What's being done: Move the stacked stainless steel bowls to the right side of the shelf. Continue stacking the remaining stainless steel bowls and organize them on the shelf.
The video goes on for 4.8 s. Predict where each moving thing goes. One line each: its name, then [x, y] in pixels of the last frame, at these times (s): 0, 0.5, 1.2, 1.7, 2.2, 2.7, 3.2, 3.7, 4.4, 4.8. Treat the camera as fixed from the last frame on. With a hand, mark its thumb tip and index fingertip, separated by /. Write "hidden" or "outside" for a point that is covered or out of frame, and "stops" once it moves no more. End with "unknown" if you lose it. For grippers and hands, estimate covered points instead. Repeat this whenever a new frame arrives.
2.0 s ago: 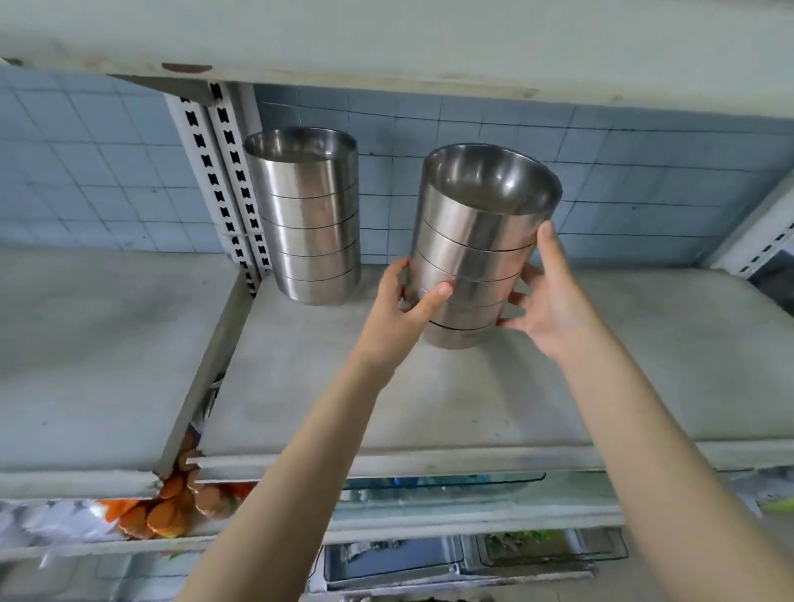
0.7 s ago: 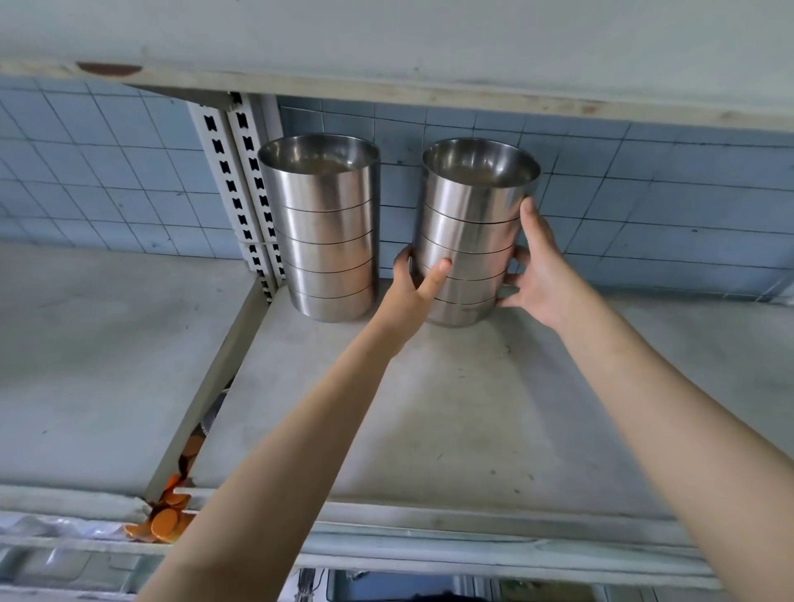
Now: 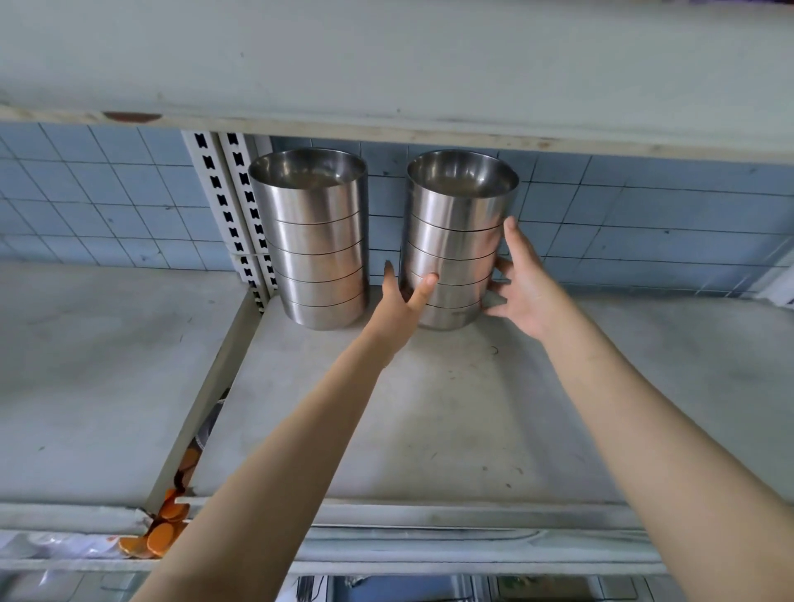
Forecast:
left hand: [431, 274]/[392, 264] [336, 394]/[332, 358] outside outside outside outside outside outside outside outside
right hand: [500, 209]/[497, 218] [460, 396]/[473, 356] outside outside outside outside outside outside outside outside

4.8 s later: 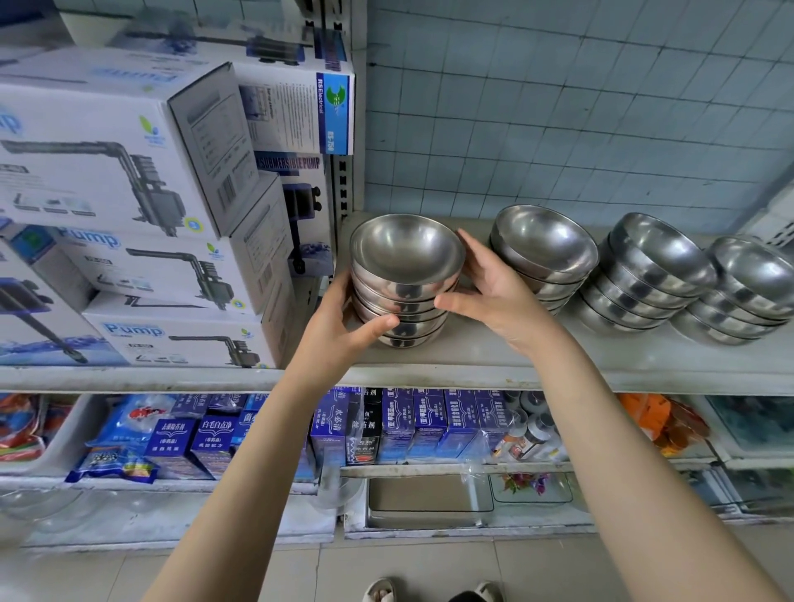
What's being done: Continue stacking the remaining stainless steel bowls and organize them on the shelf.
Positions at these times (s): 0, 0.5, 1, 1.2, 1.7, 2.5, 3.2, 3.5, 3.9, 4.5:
stack of five small steel bowls: [404, 279] [405, 280] [404, 281] [407, 280] [546, 339] outside outside outside outside outside
left hand: [401, 315]/[363, 264] [401, 319]/[356, 263] [408, 340]/[359, 273] [398, 350]/[371, 290] [528, 429]/[487, 344] outside outside outside outside outside
right hand: [429, 308]/[449, 239] [435, 321]/[439, 273] [432, 304]/[441, 254] [453, 280]/[442, 254] [650, 353]/[597, 303] outside outside outside outside outside

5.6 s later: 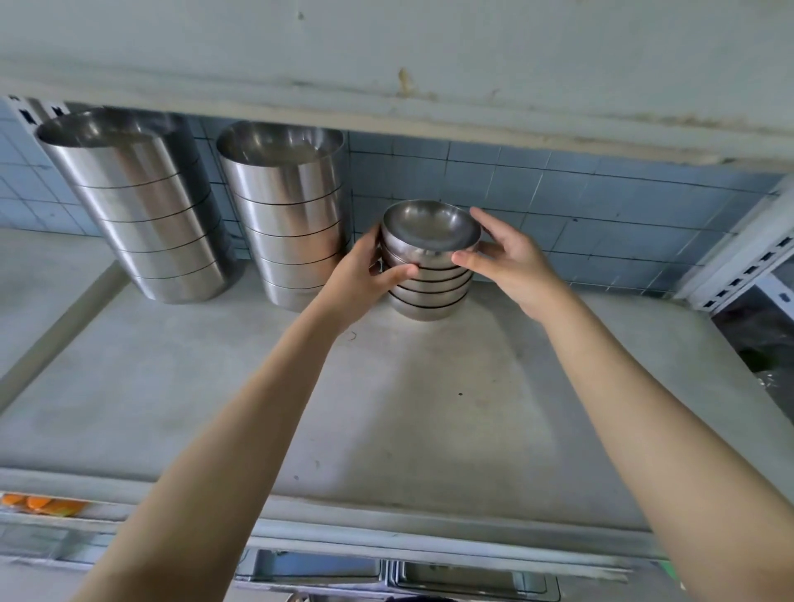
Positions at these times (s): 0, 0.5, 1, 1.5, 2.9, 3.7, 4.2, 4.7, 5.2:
left hand: [421, 268]/[400, 228] [418, 272]/[398, 235] [278, 378]/[265, 326] outside outside outside outside outside outside
right hand: [448, 255]/[466, 209] [449, 263]/[465, 214] [389, 342]/[401, 296] outside outside outside outside unknown

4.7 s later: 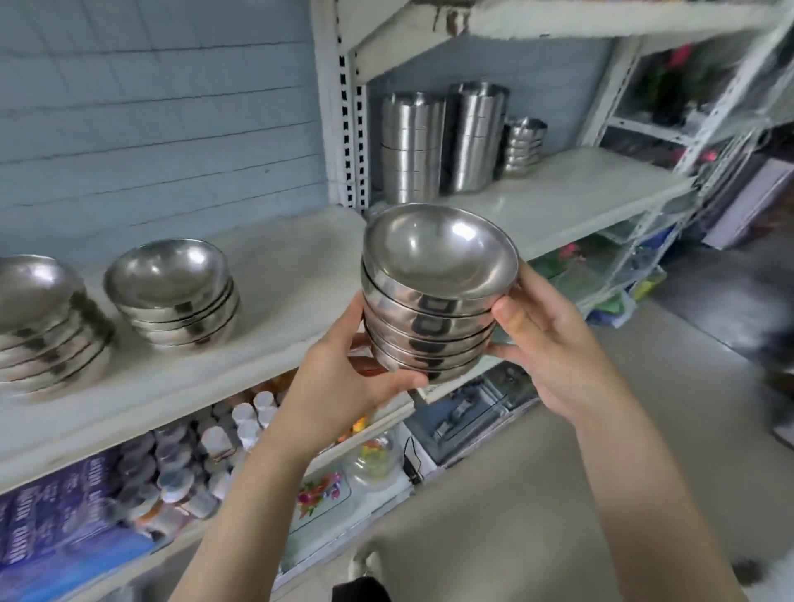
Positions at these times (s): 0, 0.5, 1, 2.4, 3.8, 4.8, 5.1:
stack of five small steel bowls: [437, 292] [576, 191] [654, 160] [582, 130] [563, 136] stops
left hand: [427, 382]/[394, 299] [552, 259]/[534, 208] [633, 214]/[610, 180] [581, 162]/[554, 153] [556, 252]/[533, 238] [166, 404]/[62, 404] [98, 380]/outside
right hand: [492, 300]/[485, 249] [617, 194]/[612, 178] [683, 170]/[674, 151] [602, 122]/[582, 120] [573, 205]/[552, 186] [229, 247]/[200, 214] [133, 237]/[114, 193]

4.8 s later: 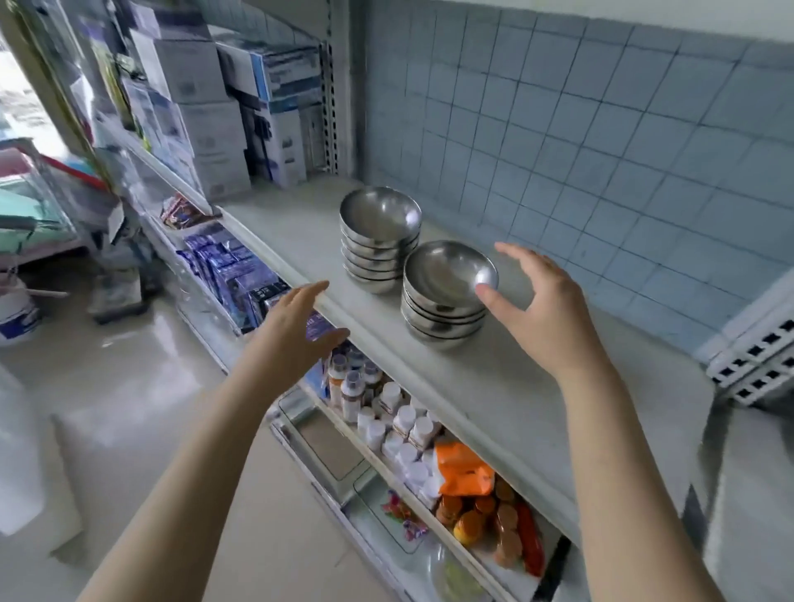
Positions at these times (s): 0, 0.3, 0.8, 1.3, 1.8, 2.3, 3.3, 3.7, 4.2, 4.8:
stack of five small steel bowls: [380, 238] [380, 238] [347, 226] [338, 223] [338, 223] [302, 215] outside hidden hidden hidden
left hand: [345, 335]/[324, 282] [362, 289]/[338, 233] [316, 262]/[341, 235] [318, 263]/[342, 229] [316, 264]/[344, 234] [271, 260]/[318, 227] outside outside unknown
right hand: [477, 288]/[493, 250] [435, 230]/[462, 197] [328, 227]/[372, 197] [328, 230]/[371, 209] [336, 234]/[367, 211] [288, 226]/[344, 204] unknown

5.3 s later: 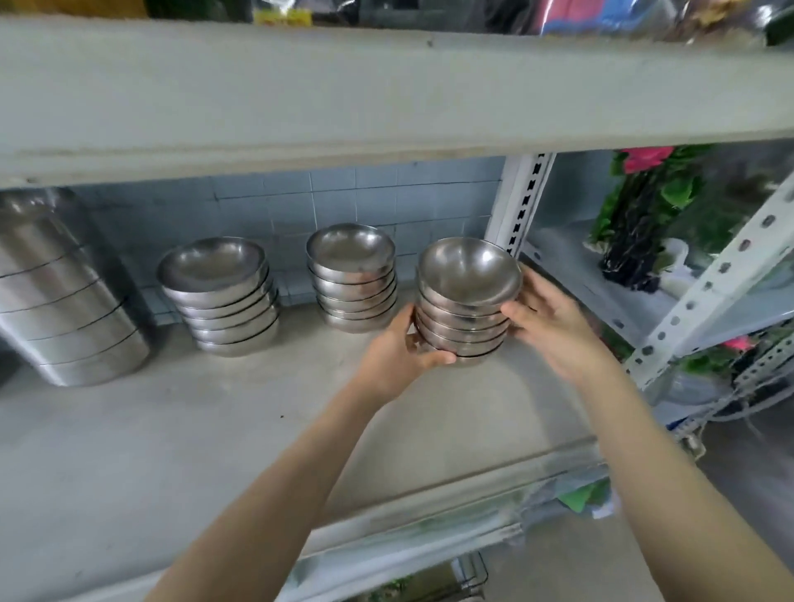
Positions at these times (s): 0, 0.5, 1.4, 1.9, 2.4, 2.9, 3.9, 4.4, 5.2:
stack of five small steel bowls: [465, 299] [467, 264] [471, 259] [499, 270] hidden hidden hidden hidden hidden
left hand: [457, 362]/[434, 318] [457, 314]/[429, 287] [468, 305]/[412, 285] [389, 396]/[374, 361] unknown
right hand: [496, 306]/[503, 261] [500, 263]/[484, 236] [501, 247]/[481, 221] [467, 341]/[461, 298] outside outside outside outside unknown

